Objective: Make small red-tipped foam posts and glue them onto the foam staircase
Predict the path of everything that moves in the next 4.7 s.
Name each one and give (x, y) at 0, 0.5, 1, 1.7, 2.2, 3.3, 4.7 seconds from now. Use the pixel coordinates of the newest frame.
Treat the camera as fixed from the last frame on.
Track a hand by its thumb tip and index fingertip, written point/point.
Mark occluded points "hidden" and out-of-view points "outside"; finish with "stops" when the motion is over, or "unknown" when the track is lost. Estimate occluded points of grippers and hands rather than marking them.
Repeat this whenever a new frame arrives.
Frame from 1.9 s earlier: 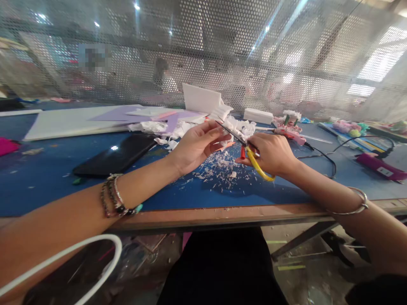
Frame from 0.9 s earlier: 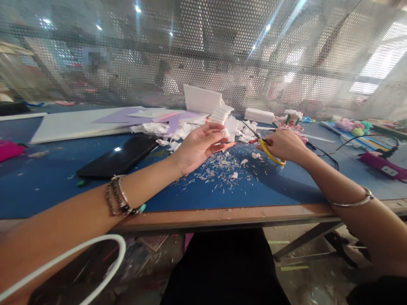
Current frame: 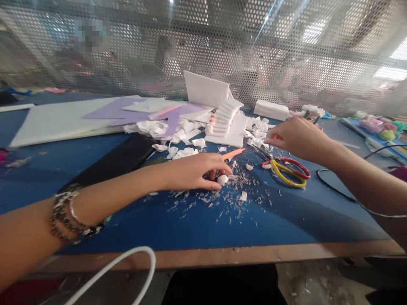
orange marker: (233, 154) (233, 154) (257, 149) (258, 156) (260, 154) (258, 157) (258, 157)
left hand: (221, 187)/(232, 180) (219, 181)/(227, 174) (222, 186)/(231, 179) (225, 186)/(222, 182) (224, 182)/(219, 186) (223, 182)/(217, 184) (224, 183)/(221, 185)
right hand: (267, 140)/(275, 144) (242, 152)/(236, 149) (259, 130)/(256, 135) (226, 177)/(234, 170) (228, 178)/(236, 171) (226, 179)/(234, 174) (228, 176)/(237, 172)

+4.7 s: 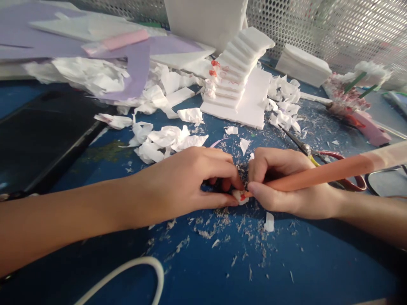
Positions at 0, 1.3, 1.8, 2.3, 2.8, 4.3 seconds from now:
orange marker: (328, 173) (328, 176) (328, 179) (328, 193) (328, 199) (332, 201)
left hand: (239, 201)/(233, 202) (238, 200)/(231, 197) (238, 203)/(233, 196) (235, 198)/(232, 198) stops
right hand: (250, 194)/(270, 192) (251, 191)/(272, 190) (251, 192)/(271, 191) (246, 206)/(263, 202) (248, 210)/(266, 207) (253, 206)/(274, 208)

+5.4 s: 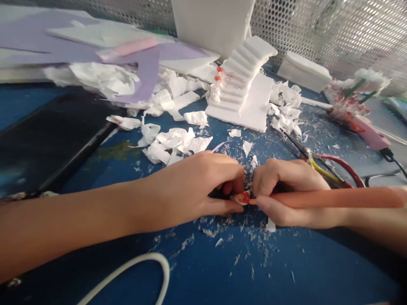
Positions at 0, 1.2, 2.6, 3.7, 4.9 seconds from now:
orange marker: (332, 199) (334, 201) (337, 206) (338, 210) (338, 220)
left hand: (242, 204)/(231, 199) (241, 204)/(231, 199) (241, 204)/(233, 203) (241, 206)/(226, 205) (240, 209)/(220, 200)
right hand: (257, 205)/(275, 204) (255, 203)/(274, 206) (257, 207)/(275, 209) (256, 211)/(276, 212) (257, 215)/(278, 223)

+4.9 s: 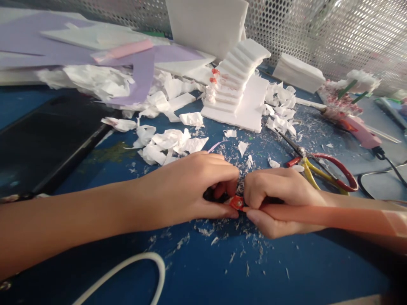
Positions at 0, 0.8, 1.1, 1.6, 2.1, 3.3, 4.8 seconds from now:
small red-tipped foam post: (235, 202) (235, 201) (236, 203) (237, 200) (236, 199) (229, 156) (227, 134)
orange marker: (328, 216) (327, 214) (328, 215) (328, 212) (328, 209) (274, 178) (274, 178)
pink hot glue gun: (355, 129) (355, 129) (355, 129) (355, 129) (355, 129) (364, 108) (301, 110)
left hand: (236, 208)/(215, 200) (235, 207)/(218, 204) (236, 208)/(216, 202) (233, 207)/(217, 202) (235, 205)/(223, 202) (234, 147)/(240, 153) (224, 133)/(229, 130)
right hand: (251, 214)/(271, 221) (251, 218)/(271, 219) (251, 214)/(270, 218) (249, 213)/(267, 214) (249, 213)/(265, 212) (351, 105)/(354, 106) (300, 134)/(314, 113)

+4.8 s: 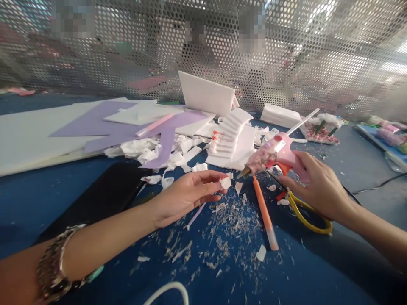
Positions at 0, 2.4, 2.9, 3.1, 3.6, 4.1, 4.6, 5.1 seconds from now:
small red-tipped foam post: (225, 183) (212, 150) (219, 122) (219, 126) stops
pink hot glue gun: (279, 156) (317, 160) stops
left hand: (222, 184)/(227, 179) (207, 150)/(211, 147) (220, 125)/(221, 121) (220, 127)/(221, 125) (222, 128)/(222, 126) (222, 125)/(221, 126) stops
right hand: (279, 176)/(288, 158) (310, 141)/(317, 141) (262, 121)/(260, 111) (258, 121)/(255, 108) (258, 121)/(255, 110) (258, 122)/(256, 112) (256, 124)/(254, 117) (257, 129)/(255, 121)

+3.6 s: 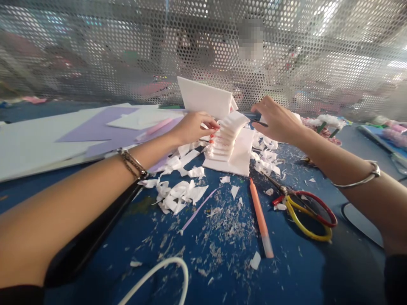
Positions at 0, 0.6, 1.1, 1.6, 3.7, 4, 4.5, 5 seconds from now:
left hand: (219, 131)/(220, 129) (218, 129)/(218, 130) (219, 130)/(217, 131) (220, 131)/(217, 132) (211, 219)/(218, 221) (215, 227)/(213, 232) (209, 217)/(217, 222) (212, 247)/(231, 247)
right hand: (254, 124)/(252, 112) (254, 125)/(252, 115) (252, 127)/(250, 120) (253, 132)/(252, 124) (283, 198)/(280, 197) (288, 224)/(277, 220) (286, 284)/(278, 279) (281, 230)/(272, 231)

